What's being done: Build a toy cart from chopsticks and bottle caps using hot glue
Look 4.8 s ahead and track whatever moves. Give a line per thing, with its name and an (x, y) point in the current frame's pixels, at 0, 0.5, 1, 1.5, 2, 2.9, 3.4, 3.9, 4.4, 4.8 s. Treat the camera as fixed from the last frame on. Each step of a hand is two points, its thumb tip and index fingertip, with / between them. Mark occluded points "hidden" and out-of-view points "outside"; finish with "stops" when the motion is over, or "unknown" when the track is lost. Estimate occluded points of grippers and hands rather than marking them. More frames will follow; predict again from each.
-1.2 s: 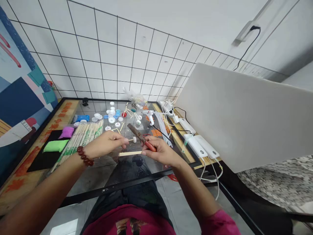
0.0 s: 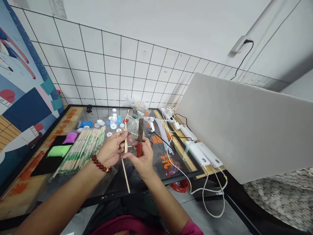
red-handled pliers: (140, 138) (137, 141) (139, 146) (138, 149) (137, 151) (146, 137) (136, 142) (130, 143) (133, 140) (130, 137)
long wooden chopstick: (124, 168) (120, 163) (107, 160) (102, 162) (99, 165) (100, 171) (104, 174) (117, 170) (104, 137) (97, 118)
short wooden chopstick piece: (126, 139) (125, 140) (122, 144) (118, 144) (116, 149) (121, 154) (121, 158) (123, 149) (128, 148) (128, 137)
left hand: (129, 132)/(130, 133) (132, 133)/(131, 135) (132, 138)/(132, 140) (130, 139)/(126, 144) (130, 143)/(127, 147) (134, 150)/(128, 157) (135, 151)/(128, 159) (130, 138)/(128, 139) (125, 135)/(124, 132) (124, 147)/(125, 151)
right hand: (123, 153)/(132, 146) (125, 156)/(130, 150) (141, 163)/(134, 154) (141, 164)/(134, 157) (138, 167)/(133, 158) (139, 148)/(138, 141) (130, 156)/(129, 149) (123, 155)/(123, 154) (126, 149)/(129, 153) (127, 150)/(136, 152)

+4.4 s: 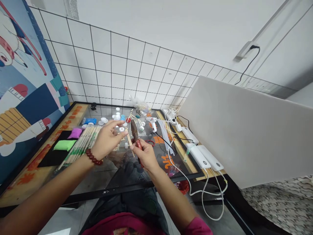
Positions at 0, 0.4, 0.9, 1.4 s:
red-handled pliers: (136, 138) (133, 135) (145, 112) hidden
long wooden chopstick: (109, 133) (103, 115) (138, 115) (127, 122)
short wooden chopstick piece: (131, 145) (132, 135) (132, 123) (133, 114)
left hand: (129, 132)/(128, 129) (127, 144)/(128, 148) (136, 117)/(135, 122) (136, 113)/(133, 121)
right hand: (130, 146)/(132, 150) (130, 146)/(138, 149) (140, 118)/(139, 118) unknown

